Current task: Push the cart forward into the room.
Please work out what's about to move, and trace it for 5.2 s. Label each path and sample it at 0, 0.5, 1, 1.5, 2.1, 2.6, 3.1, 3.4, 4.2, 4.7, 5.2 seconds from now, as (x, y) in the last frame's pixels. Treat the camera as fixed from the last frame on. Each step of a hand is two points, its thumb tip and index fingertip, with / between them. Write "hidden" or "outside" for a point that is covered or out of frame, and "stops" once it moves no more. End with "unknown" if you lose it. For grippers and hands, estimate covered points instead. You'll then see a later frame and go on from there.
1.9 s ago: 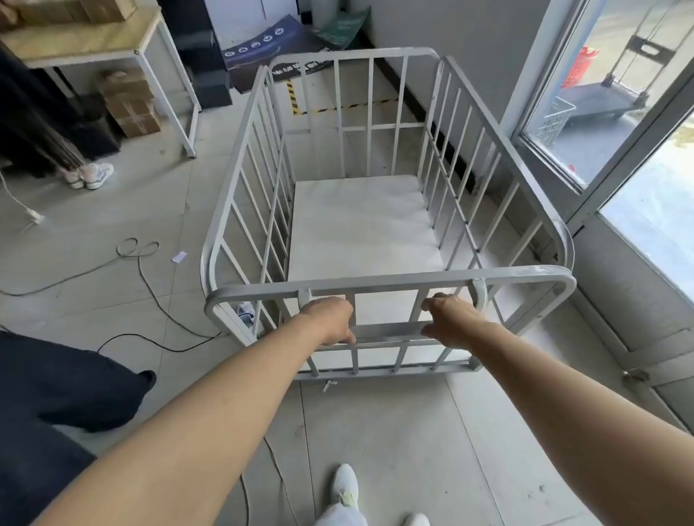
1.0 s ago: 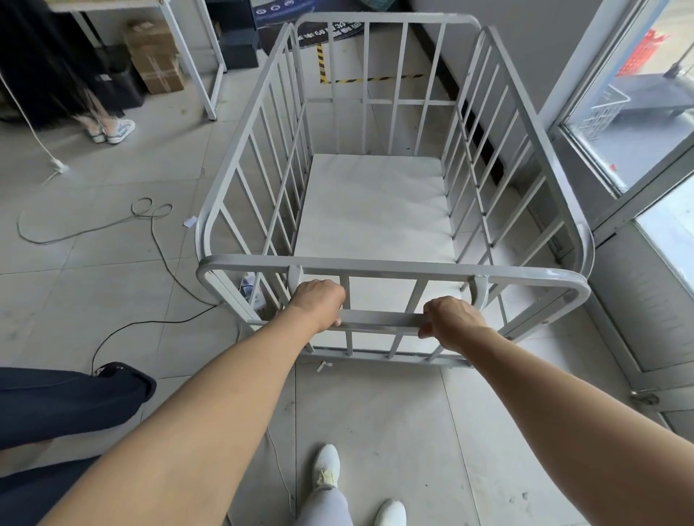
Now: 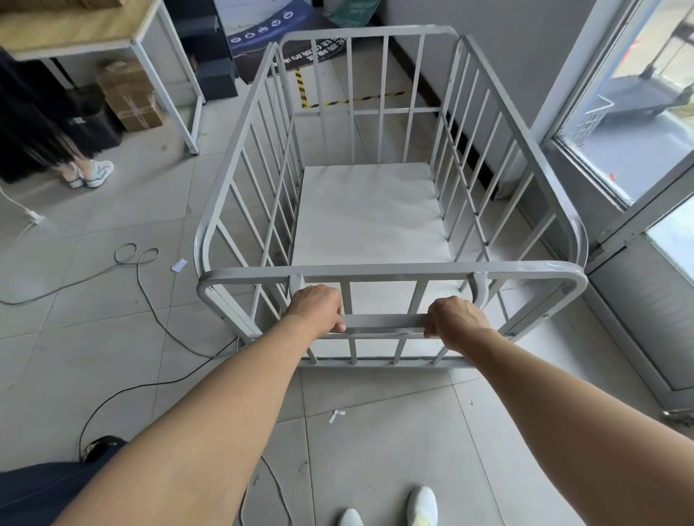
white metal cage cart: (372, 222) (391, 191) (378, 153) (379, 130) (364, 106) (368, 86) (363, 67) (360, 59) (380, 41) (372, 33) (373, 22)
left hand: (339, 322)/(336, 319) (369, 277)/(368, 281) (369, 237)/(362, 241) (363, 202)/(358, 204) (355, 175)/(349, 175) (351, 152)/(346, 153) (349, 130)/(348, 127) (351, 118)/(347, 119) (374, 94)/(370, 95) (369, 83)/(366, 85) (356, 73)/(354, 73)
right hand: (439, 323)/(433, 325) (467, 279)/(458, 286) (452, 237)/(444, 241) (439, 203)/(429, 206) (424, 171)/(417, 173) (417, 148)/(408, 151) (413, 122)/(404, 128) (409, 114)/(402, 117) (428, 85)/(423, 91) (420, 78)/(418, 80) (405, 66)/(403, 69)

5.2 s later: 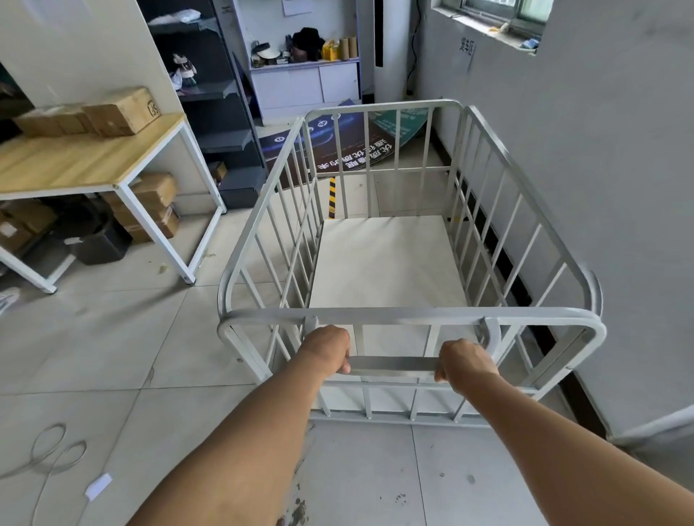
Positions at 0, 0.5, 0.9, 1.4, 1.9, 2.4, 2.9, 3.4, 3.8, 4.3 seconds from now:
white metal cage cart: (389, 269) (379, 247) (373, 234) (367, 222) (357, 209) (350, 197) (351, 184) (356, 173) (361, 165) (362, 157)
left hand: (343, 366)/(343, 356) (333, 322)/(333, 316) (327, 293)/(325, 290) (314, 269)/(314, 266) (300, 246)/(301, 246) (286, 225)/(288, 226) (285, 205)/(286, 205) (307, 188)/(308, 187) (316, 177)/(316, 178) (322, 167)/(322, 168)
right hand: (446, 374)/(441, 372) (423, 328)/(421, 326) (401, 300)/(408, 298) (379, 274)/(388, 270) (359, 253)/(368, 251) (340, 233)/(348, 232) (338, 210)/(338, 212) (354, 194)/(357, 195) (363, 182)/(364, 184) (364, 170)/(368, 171)

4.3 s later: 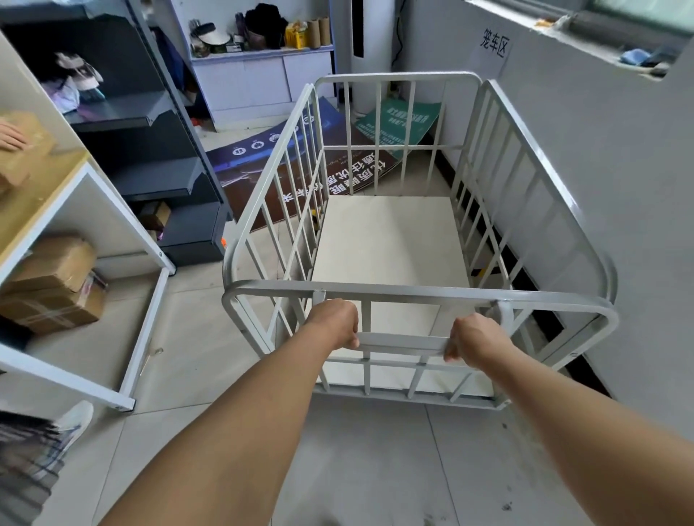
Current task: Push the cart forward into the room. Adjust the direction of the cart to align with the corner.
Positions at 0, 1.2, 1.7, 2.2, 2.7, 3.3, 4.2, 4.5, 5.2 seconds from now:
white metal cage cart: (393, 248) (387, 234) (382, 235) stops
left hand: (354, 339)/(351, 333) (334, 297)/(333, 289) (308, 269)/(317, 261) (249, 221)/(259, 213) (257, 199)/(267, 191) (299, 233)/(305, 225) (279, 210)/(285, 202) (287, 219)/(294, 211) (326, 252)/(329, 243)
right hand: (448, 355)/(454, 353) (413, 311)/(421, 311) (378, 293)/(396, 295) (319, 238)/(336, 245) (327, 214)/(342, 219) (354, 234)/(367, 238) (326, 215)/(337, 210) (335, 225)/(344, 220) (370, 253)/(377, 248)

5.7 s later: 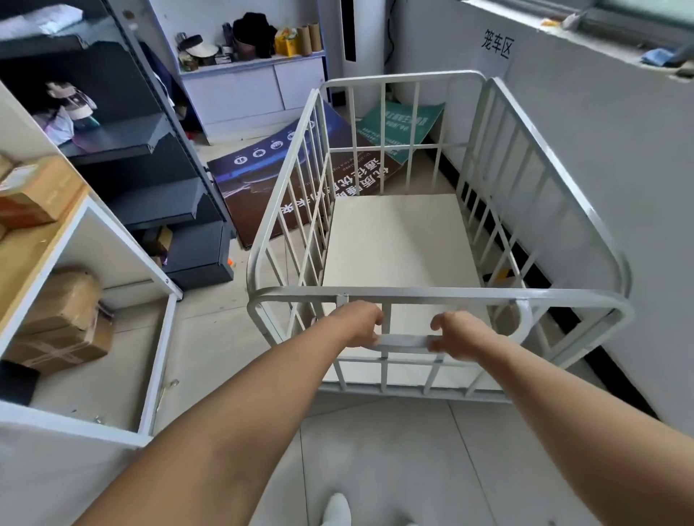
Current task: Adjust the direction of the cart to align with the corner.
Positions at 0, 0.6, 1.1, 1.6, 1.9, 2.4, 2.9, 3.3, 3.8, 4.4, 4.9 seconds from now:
white metal cage cart: (404, 246) (402, 246) (400, 248) (397, 247) (393, 250) (382, 263) (362, 288) (351, 303) (348, 304) (350, 303) (352, 309)
left hand: (376, 336)/(378, 317) (373, 340)/(370, 334) (363, 344)/(362, 341) (347, 339)/(349, 335) (329, 344)/(331, 341) (282, 373)/(286, 367) (198, 434)/(206, 429) (144, 468)/(155, 459) (135, 466)/(146, 461) (149, 466)/(158, 465) (150, 497)/(158, 494)
right hand: (429, 343)/(436, 329) (423, 351)/(436, 344) (420, 349)/(433, 348) (419, 344)/(432, 346) (402, 353)/(415, 356) (355, 386)/(375, 380) (281, 466)/(297, 464) (227, 502)/(251, 498) (219, 507)/(242, 501) (239, 504)/(253, 503) outside

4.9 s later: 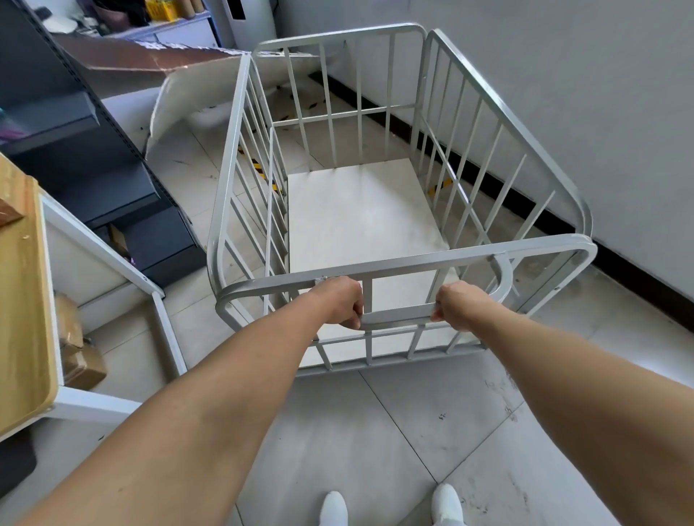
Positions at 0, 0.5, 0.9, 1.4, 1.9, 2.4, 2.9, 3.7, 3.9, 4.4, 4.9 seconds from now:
white metal cage cart: (368, 219) (379, 213) (400, 192) (417, 168) (405, 140) (402, 115) (392, 100) (385, 81) (378, 77) (347, 66) (326, 57)
left hand: (353, 321)/(355, 320) (368, 309)/(371, 309) (397, 283)/(400, 283) (429, 243)/(428, 244) (413, 209)/(412, 210) (402, 181)/(403, 180) (402, 159)/(405, 154) (396, 133)/(396, 133) (392, 125)/(391, 124) (354, 111)/(354, 110) (312, 107)/(314, 107)
right hand: (436, 312)/(440, 313) (455, 299)/(453, 301) (481, 268)/(476, 272) (498, 228)/(499, 231) (480, 196)/(477, 201) (462, 167)/(459, 172) (463, 144)/(455, 151) (448, 124)/(443, 128) (443, 118)/(438, 121) (402, 105)/(400, 108) (366, 97)/(362, 104)

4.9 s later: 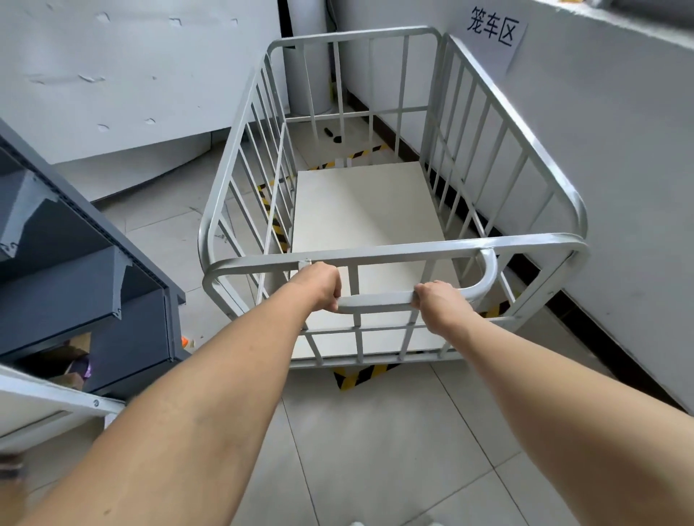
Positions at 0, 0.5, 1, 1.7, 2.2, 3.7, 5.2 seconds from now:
white metal cage cart: (371, 215) (356, 210) (370, 204) (422, 202) (421, 193) (438, 205) (474, 187)
left hand: (331, 307)/(335, 301) (299, 298)/(304, 300) (352, 298)/(343, 292) (446, 293)/(436, 288) (416, 285)/(422, 284) (408, 324)/(386, 325) (491, 279)/(453, 286)
right hand: (434, 299)/(424, 299) (404, 297)/(397, 295) (427, 284)/(421, 278) (527, 252)/(521, 245) (516, 245)/(505, 246) (525, 257)/(509, 258) (579, 213)/(564, 217)

